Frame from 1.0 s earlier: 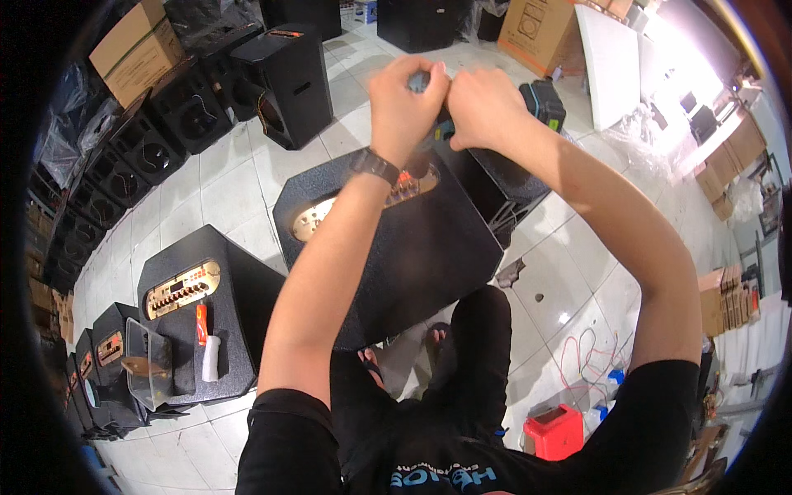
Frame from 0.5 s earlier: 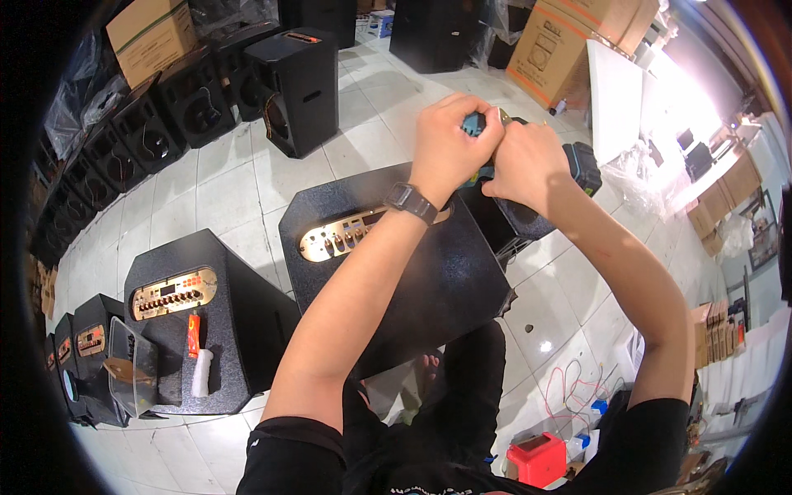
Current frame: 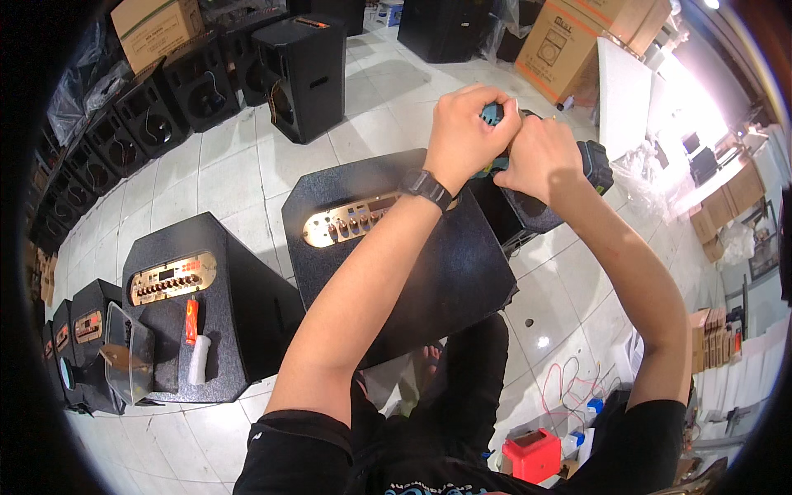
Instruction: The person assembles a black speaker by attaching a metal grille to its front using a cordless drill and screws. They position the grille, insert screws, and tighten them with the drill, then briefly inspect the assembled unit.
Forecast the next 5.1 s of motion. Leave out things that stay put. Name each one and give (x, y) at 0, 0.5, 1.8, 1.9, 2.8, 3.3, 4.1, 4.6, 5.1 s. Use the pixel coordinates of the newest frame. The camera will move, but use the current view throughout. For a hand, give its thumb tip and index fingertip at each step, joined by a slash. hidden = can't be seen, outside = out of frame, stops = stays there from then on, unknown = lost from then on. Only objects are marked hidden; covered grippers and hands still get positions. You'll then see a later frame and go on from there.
teal cordless drill: (514, 142) (506, 139) (501, 121) (507, 113) (468, 225) (423, 271) (115, 324) (114, 345) (114, 345)
black speaker cabinet with gold control panel: (406, 256) (406, 256) (406, 256) (406, 256) (406, 256) (406, 256) (406, 256) (406, 256) (390, 263)
left hand: (511, 108)/(505, 106) (507, 104)/(499, 103) (424, 167)/(403, 102) (389, 189)/(369, 118) (333, 401)/(327, 398) (330, 429)/(321, 418) (277, 465)/(263, 454) unknown
right hand: (504, 174)/(521, 152) (504, 173)/(518, 150) (498, 156)/(514, 106) (505, 147)/(522, 95) (439, 201)/(451, 185) (386, 239)/(393, 219) (136, 333)/(129, 289) (298, 398)/(300, 359) (400, 323)/(397, 322)

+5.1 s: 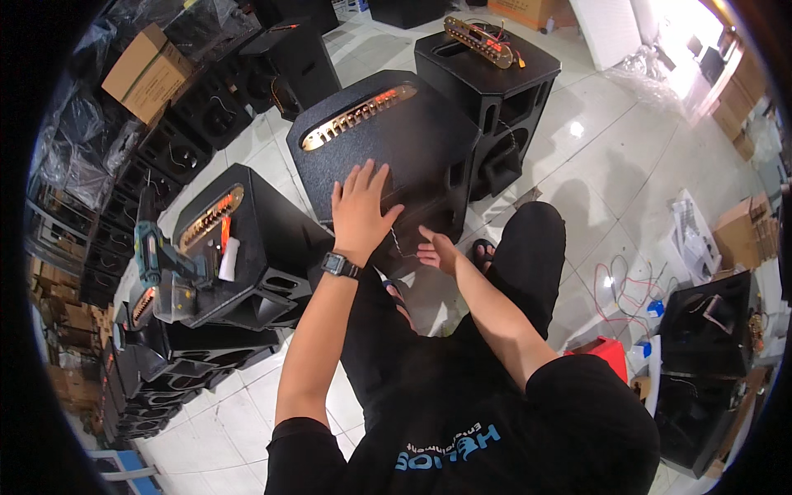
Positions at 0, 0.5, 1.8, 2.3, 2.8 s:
black speaker cabinet with gold control panel: (390, 167) (381, 173) (398, 186) (404, 182) (404, 184)
left hand: (393, 202)/(383, 163) (392, 201)/(387, 160) (377, 161)/(376, 124) (379, 156)/(382, 120) (382, 174)/(383, 135)
right hand: (419, 227)/(422, 235) (416, 209)/(415, 211) (482, 143)/(509, 108) (433, 148)/(431, 109) (454, 154)/(445, 125)

